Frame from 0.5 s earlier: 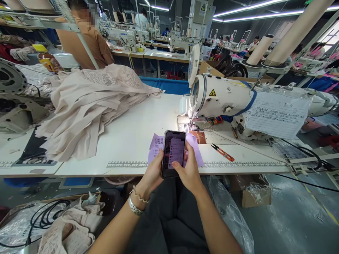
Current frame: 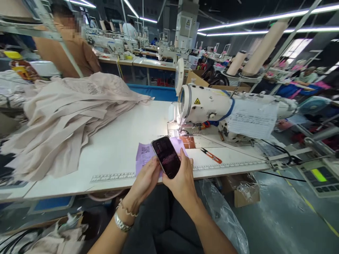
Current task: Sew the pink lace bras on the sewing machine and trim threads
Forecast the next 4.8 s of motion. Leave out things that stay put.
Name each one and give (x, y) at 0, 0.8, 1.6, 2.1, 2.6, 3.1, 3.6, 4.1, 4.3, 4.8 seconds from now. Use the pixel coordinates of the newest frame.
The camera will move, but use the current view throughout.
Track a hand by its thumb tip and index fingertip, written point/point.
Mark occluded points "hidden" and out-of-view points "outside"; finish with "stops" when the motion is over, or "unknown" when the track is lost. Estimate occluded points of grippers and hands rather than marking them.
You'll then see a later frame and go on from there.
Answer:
black smartphone: (167, 157) hidden (213, 129) stops
purple paper slip with QR codes: (158, 156) (162, 157) (158, 167) stops
left hand: (157, 156)/(165, 150) (158, 157)/(169, 153) (177, 191)/(183, 176) (168, 190)/(174, 174) (169, 191)/(174, 175) (176, 190)/(174, 174) stops

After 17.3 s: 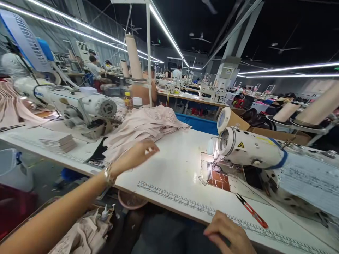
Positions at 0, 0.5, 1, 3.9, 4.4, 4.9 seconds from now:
pink lace bra: hidden (154, 112) (191, 204) hidden (195, 179) (196, 183)
left hand: (158, 148)/(158, 151) (155, 107)/(155, 108) (182, 167)/(186, 162) unknown

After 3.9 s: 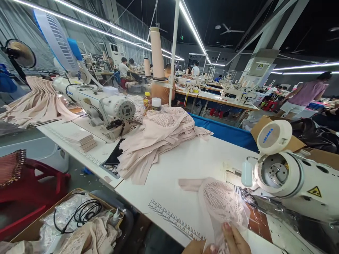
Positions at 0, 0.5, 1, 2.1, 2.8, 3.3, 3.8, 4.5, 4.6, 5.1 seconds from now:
pink lace bra: hidden (223, 220) (221, 218) (245, 247) outside outside outside outside outside (244, 247)

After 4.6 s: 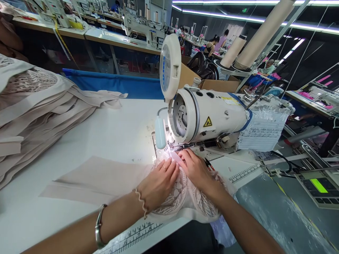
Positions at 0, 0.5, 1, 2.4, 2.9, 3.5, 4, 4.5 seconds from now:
pink lace bra: (183, 195) (179, 190) (179, 190) (179, 179) (181, 172) (175, 173) (179, 180) (179, 174)
left hand: (173, 177)/(178, 165) (164, 168)/(172, 166) (174, 174)/(174, 171) (175, 173)/(173, 163) (179, 178)/(170, 166) (172, 165)/(168, 167) (170, 166)/(172, 166) (174, 167)/(174, 164)
right hand: (180, 159)/(178, 159) (179, 157)/(173, 157) (184, 169)/(188, 174) (183, 160)/(175, 158) (185, 162)/(183, 159) (185, 165)/(187, 165) (189, 167)/(187, 167) (190, 162)/(176, 157)

